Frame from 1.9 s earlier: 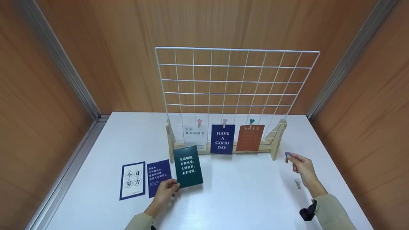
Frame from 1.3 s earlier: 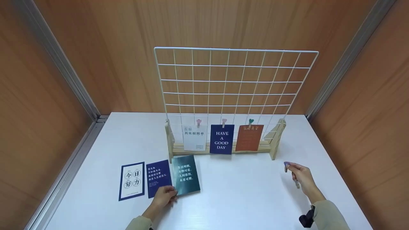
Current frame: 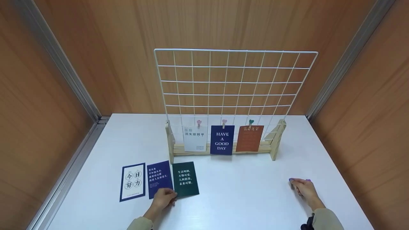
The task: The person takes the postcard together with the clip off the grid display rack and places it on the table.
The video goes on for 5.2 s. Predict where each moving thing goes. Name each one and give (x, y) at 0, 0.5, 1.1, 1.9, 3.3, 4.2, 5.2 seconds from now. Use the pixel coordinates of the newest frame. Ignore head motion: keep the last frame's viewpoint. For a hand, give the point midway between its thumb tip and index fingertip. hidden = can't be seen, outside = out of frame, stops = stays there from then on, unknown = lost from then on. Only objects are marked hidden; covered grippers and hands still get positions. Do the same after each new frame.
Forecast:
left hand: (174, 195) (171, 196) (171, 190) (175, 174) (180, 157) (179, 148) (180, 142)
right hand: (288, 181) (288, 180) (289, 179) (282, 162) (245, 144) (226, 136) (213, 128)

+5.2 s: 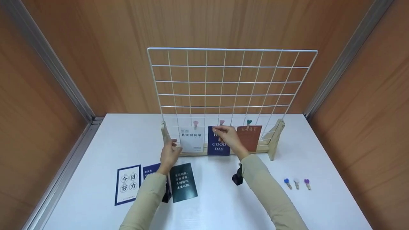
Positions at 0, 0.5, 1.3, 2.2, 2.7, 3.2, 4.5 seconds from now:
right hand: (210, 129) (203, 127) (199, 127) (193, 124) (192, 124) stops

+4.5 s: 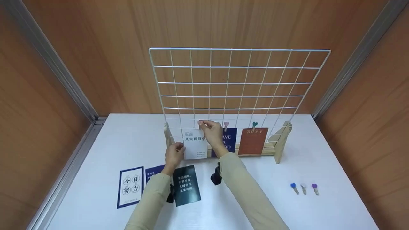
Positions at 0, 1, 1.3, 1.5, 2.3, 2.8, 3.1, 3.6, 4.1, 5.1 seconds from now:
white postcard with Chinese text: (195, 144) (196, 149) (196, 151) (197, 153) (202, 161) (206, 167) (209, 170) (212, 174) (215, 178) (214, 185)
pink heart clip: (200, 125) (212, 136) (215, 139) (217, 141) (222, 148) (227, 155) (231, 158) (236, 164) (245, 170) (266, 176)
left hand: (182, 147) (182, 152) (183, 154) (183, 156) (189, 164) (193, 170) (195, 173) (198, 177) (201, 181) (200, 187)
right hand: (197, 122) (208, 133) (211, 136) (214, 138) (219, 145) (223, 152) (227, 155) (232, 161) (240, 167) (261, 173)

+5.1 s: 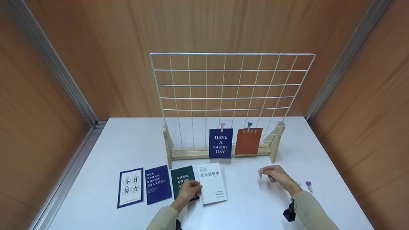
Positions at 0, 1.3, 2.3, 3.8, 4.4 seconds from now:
pink heart clip: (261, 174) (283, 188) stops
left hand: (199, 186) (198, 187) (196, 187) (198, 168) (201, 164)
right hand: (256, 171) (278, 185) (279, 184) (260, 154) (251, 151)

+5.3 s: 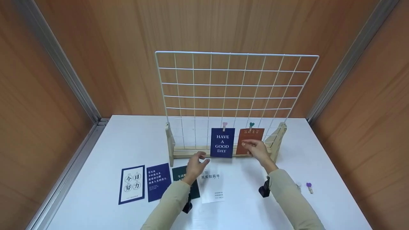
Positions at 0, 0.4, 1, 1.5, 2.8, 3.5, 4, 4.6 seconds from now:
left hand: (205, 157) (208, 153) (209, 148) (208, 145) stops
right hand: (239, 143) (234, 138) (229, 133) (223, 128) (221, 123) stops

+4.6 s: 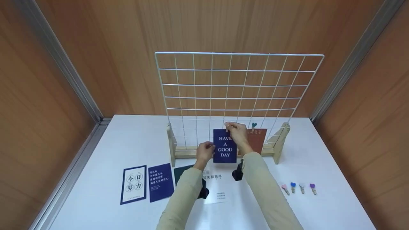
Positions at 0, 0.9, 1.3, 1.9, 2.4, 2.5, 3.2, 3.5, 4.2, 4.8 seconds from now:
navy HAVE A GOOD DAY postcard: (225, 146) (225, 151) (224, 154) (227, 160) (230, 165) (231, 166) (235, 175) (237, 180) (237, 183) (238, 185)
pink heart clip: (227, 127) (228, 129) (233, 134) (242, 140) (255, 143) (257, 145) (274, 154) (278, 159) (284, 170) (286, 176)
left hand: (212, 145) (211, 151) (211, 154) (213, 159) (216, 163) (217, 165) (221, 174) (222, 178) (224, 182) (223, 183)
right hand: (223, 124) (224, 127) (229, 132) (238, 137) (251, 140) (253, 142) (270, 151) (275, 155) (281, 167) (283, 173)

